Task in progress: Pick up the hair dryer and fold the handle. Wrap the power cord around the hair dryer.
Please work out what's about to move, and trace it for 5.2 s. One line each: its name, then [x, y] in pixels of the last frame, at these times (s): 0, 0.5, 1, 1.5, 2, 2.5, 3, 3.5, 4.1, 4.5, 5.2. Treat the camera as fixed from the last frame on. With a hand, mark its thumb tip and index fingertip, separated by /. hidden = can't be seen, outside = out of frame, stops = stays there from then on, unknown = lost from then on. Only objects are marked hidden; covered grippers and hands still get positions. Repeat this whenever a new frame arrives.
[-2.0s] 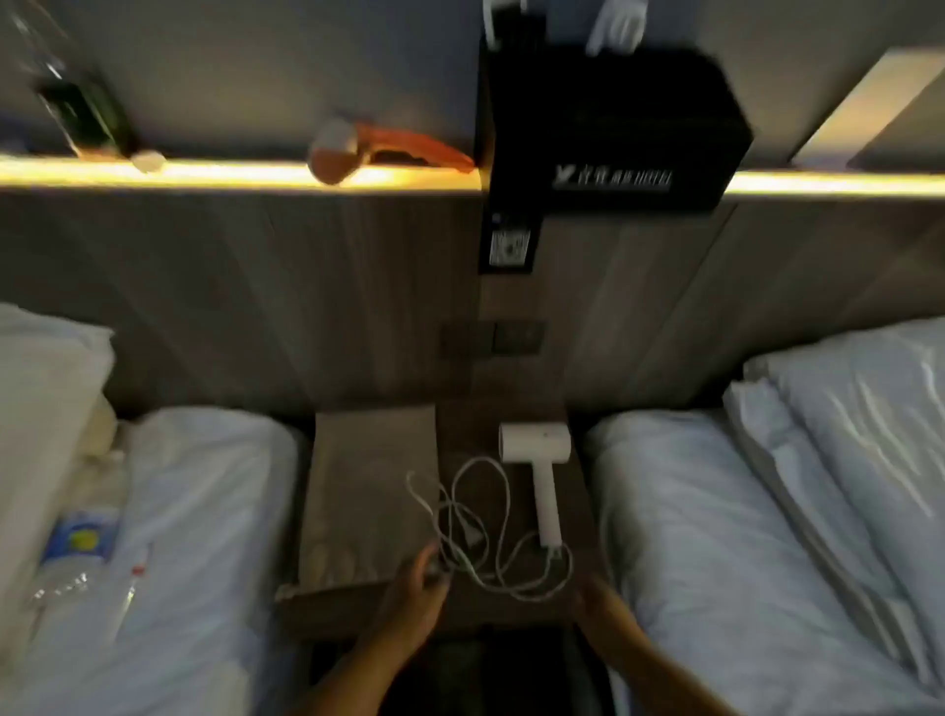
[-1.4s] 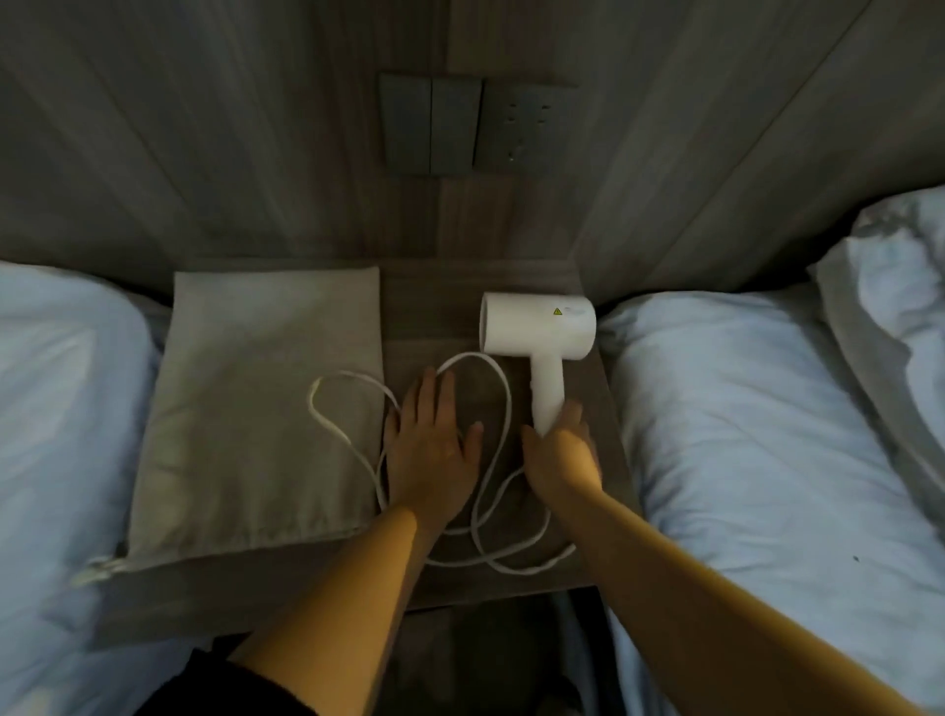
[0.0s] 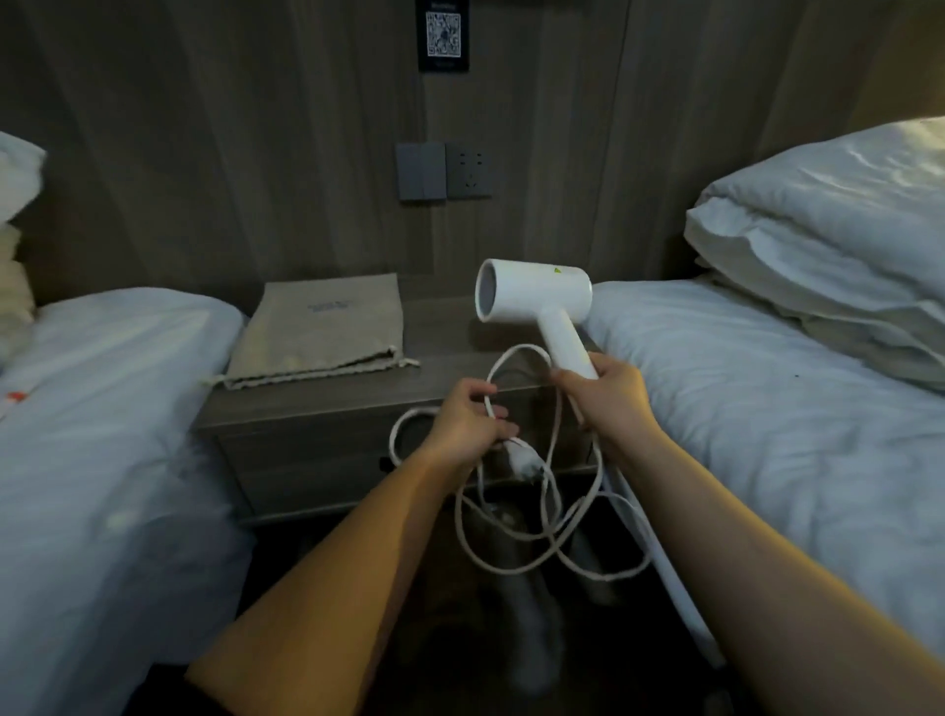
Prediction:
white folding hair dryer with cord: [539, 298] [500, 310] [484, 314] [437, 443] [441, 419] [439, 408] [436, 442] [515, 464] [476, 462] [476, 439] [440, 372]
left hand: [515, 432]/[499, 394] [481, 440]/[481, 408] [395, 415]/[419, 424] [441, 457]/[438, 415] [438, 432]/[429, 391] [441, 410]/[426, 387] [408, 399]/[395, 400] [473, 520]/[472, 408] [459, 517]/[456, 447] [453, 483]/[465, 441] [440, 398]/[423, 393]
right hand: [549, 369]/[559, 365] [521, 426]/[525, 397] [528, 421]/[538, 374] [529, 490]/[502, 442] [507, 442]/[525, 461] [508, 414]/[523, 443] [490, 414]/[503, 463] [541, 423]/[546, 427] [552, 368]/[541, 363] [575, 360]/[562, 351] [493, 456]/[479, 406]

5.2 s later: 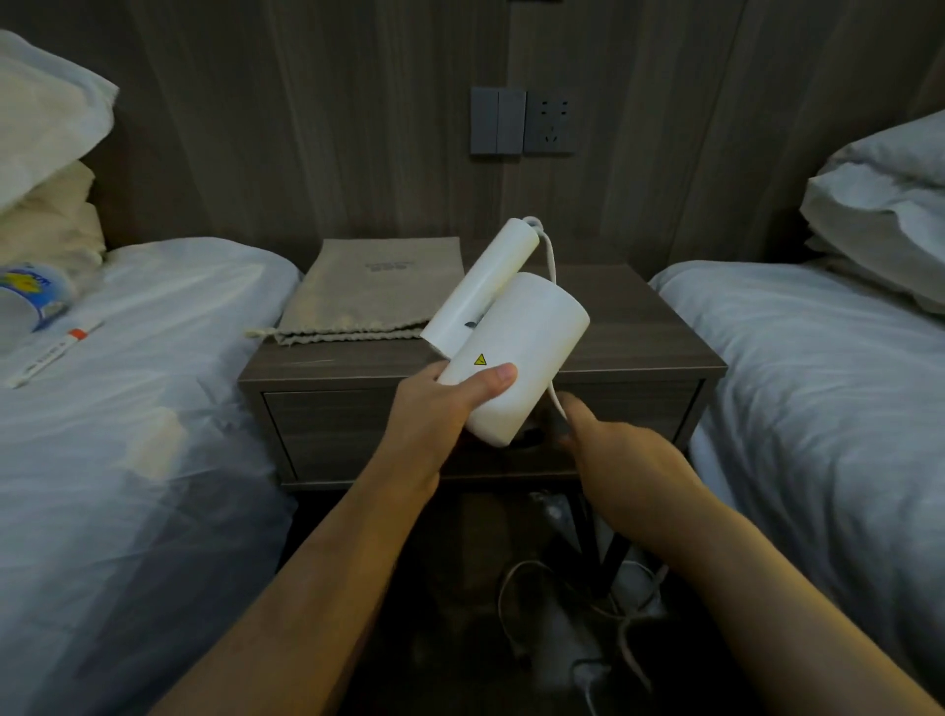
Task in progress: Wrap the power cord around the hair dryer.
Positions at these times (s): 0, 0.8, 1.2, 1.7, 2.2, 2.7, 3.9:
white folding hair dryer with cord: [512, 343] [530, 375] [554, 451] [578, 481] [601, 491] [579, 460] [541, 383]
left hand: [515, 371]/[492, 364] [517, 429]/[485, 354] [528, 495]/[538, 410] [542, 530]/[559, 386] [560, 545]/[616, 422] [569, 526]/[565, 375] [553, 450]/[499, 316]
right hand: [568, 446]/[553, 386] [624, 407]/[581, 406] [608, 429]/[580, 434] [623, 399]/[625, 435] [625, 393]/[656, 438] [651, 416]/[635, 417] [602, 377]/[558, 402]

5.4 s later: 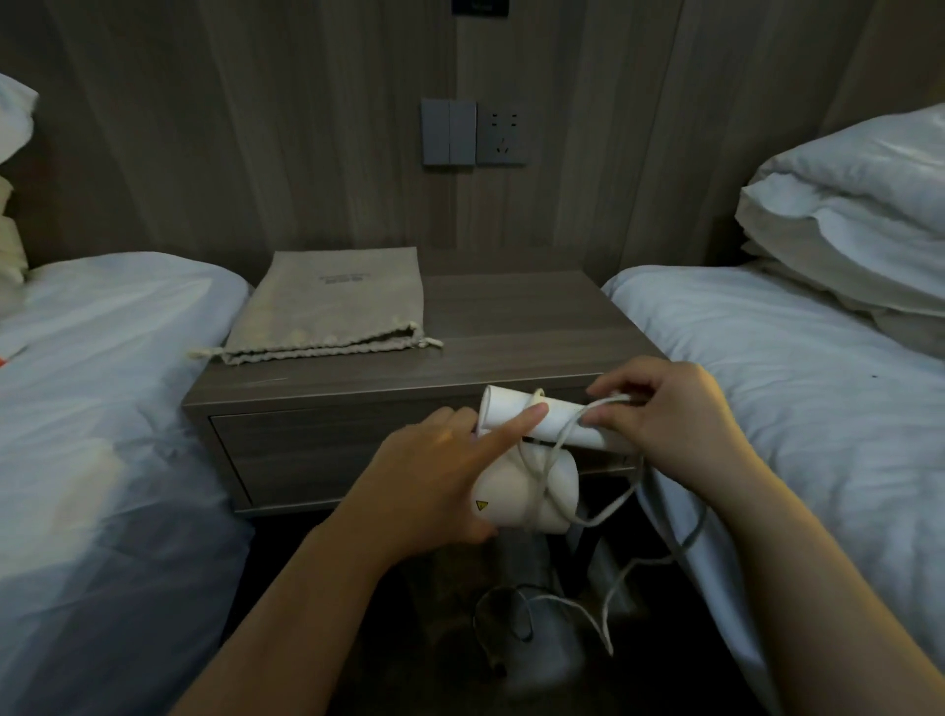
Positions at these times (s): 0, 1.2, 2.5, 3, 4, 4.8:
white folding hair dryer with cord: [529, 469] [552, 528] [497, 402] [482, 399] [490, 385] [497, 435]
left hand: [506, 518]/[542, 392] [521, 572]/[579, 462] [499, 440]/[453, 342] [489, 416]/[429, 335] [520, 440]/[449, 314] [494, 487]/[498, 365]
right hand: [579, 414]/[585, 396] [569, 456]/[548, 439] [569, 417]/[556, 419] [531, 405]/[525, 448] [523, 444]/[548, 483] [526, 454]/[600, 456]

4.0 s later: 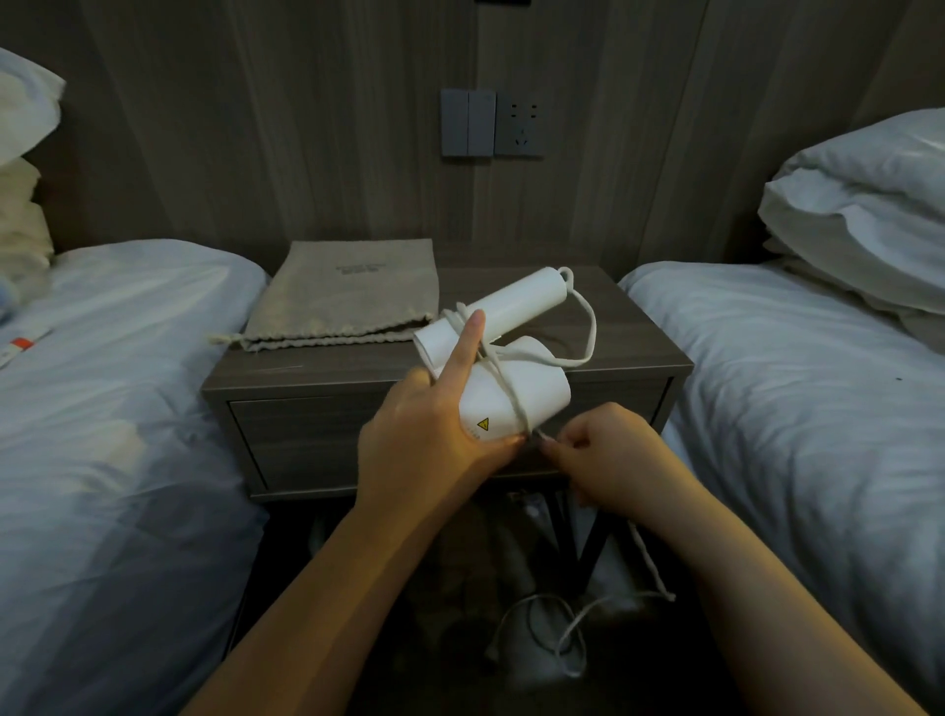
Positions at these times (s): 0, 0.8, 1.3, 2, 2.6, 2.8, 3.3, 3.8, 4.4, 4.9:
white folding hair dryer with cord: [506, 376] [513, 427] [546, 480] [554, 497] [560, 507] [557, 477] [515, 396] [504, 389] [489, 376] [497, 383]
left hand: [536, 432]/[468, 304] [508, 479]/[515, 357] [524, 530]/[566, 407] [529, 537]/[581, 438] [543, 561]/[568, 427] [547, 520]/[555, 400] [503, 405]/[479, 348] [500, 396]/[454, 327] [506, 434]/[450, 316] [509, 446]/[476, 324]
right hand: [538, 437]/[563, 477] [541, 447]/[617, 450] [586, 421]/[608, 418] [583, 404]/[625, 412] [632, 426]/[635, 430] [631, 432]/[607, 422] [570, 420]/[561, 445] [562, 420]/[581, 470] [541, 445]/[590, 481] [590, 399]/[577, 413]

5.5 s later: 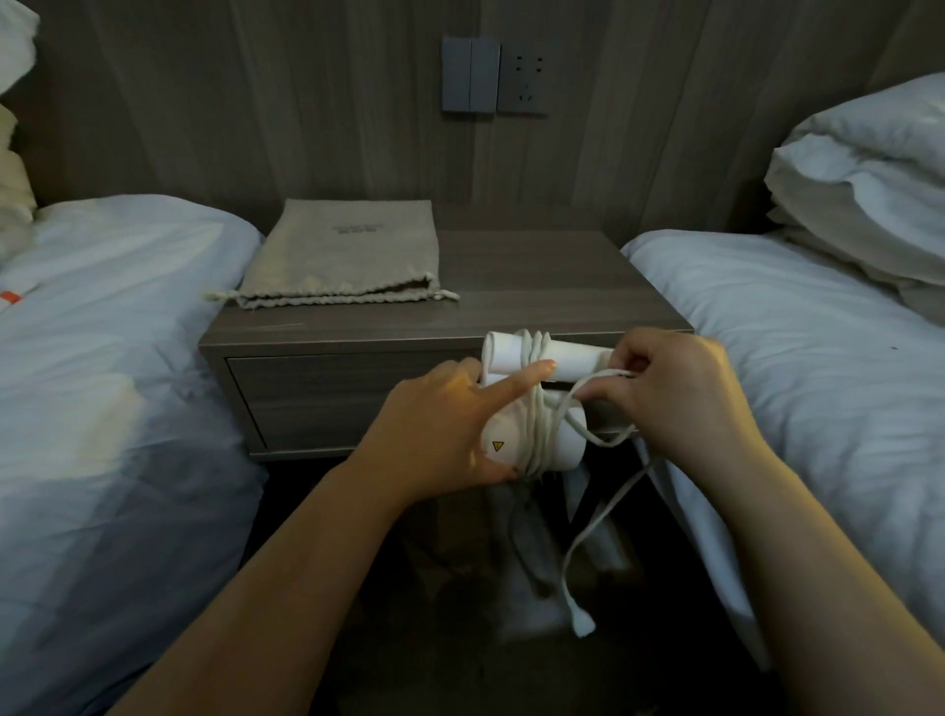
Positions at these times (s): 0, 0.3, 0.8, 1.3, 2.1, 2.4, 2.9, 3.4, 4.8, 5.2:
white folding hair dryer with cord: [534, 418] [543, 438] [561, 451] [564, 472] [525, 459] [517, 432] [506, 370] [522, 375] [489, 334] [486, 326]
left hand: [520, 465]/[549, 349] [528, 472]/[573, 369] [542, 494]/[592, 388] [539, 514]/[585, 402] [502, 504]/[537, 388] [508, 467]/[521, 359] [495, 380]/[491, 333] [511, 376]/[486, 323] [503, 357]/[426, 261] [503, 393]/[456, 270]
right hand: [572, 385]/[612, 384] [610, 379]/[589, 368] [597, 373]/[589, 370] [585, 379]/[618, 397] [622, 357]/[628, 384] [617, 379]/[618, 389] [572, 393]/[584, 414] [572, 378]/[582, 369] [551, 387]/[556, 406] [554, 421]/[550, 433]

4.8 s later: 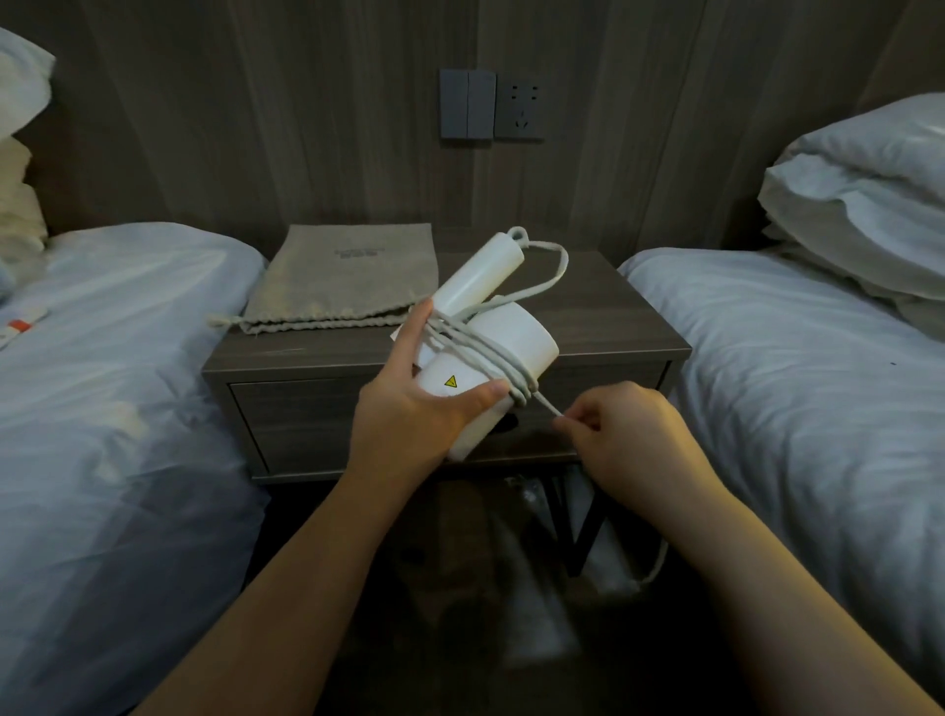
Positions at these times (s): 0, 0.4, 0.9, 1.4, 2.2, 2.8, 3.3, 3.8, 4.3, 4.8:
white folding hair dryer with cord: [487, 359] [484, 351] [487, 363] [532, 439] [534, 470] [533, 464] [526, 469] stops
left hand: [501, 381]/[425, 288] [502, 417]/[454, 297] [492, 426]/[463, 317] [533, 489]/[530, 365] [536, 514]/[542, 385] [535, 501]/[540, 378] [530, 499]/[537, 384] [531, 491]/[529, 379] [534, 488]/[523, 381] [531, 479]/[521, 379]
right hand: [550, 410]/[555, 429] [554, 444]/[550, 456] [575, 434]/[558, 448] [594, 387]/[656, 404] [607, 375]/[589, 387] [582, 391]/[572, 390] [550, 433]/[545, 417] [544, 470]/[533, 407] [568, 445]/[541, 410] [552, 494]/[530, 404]

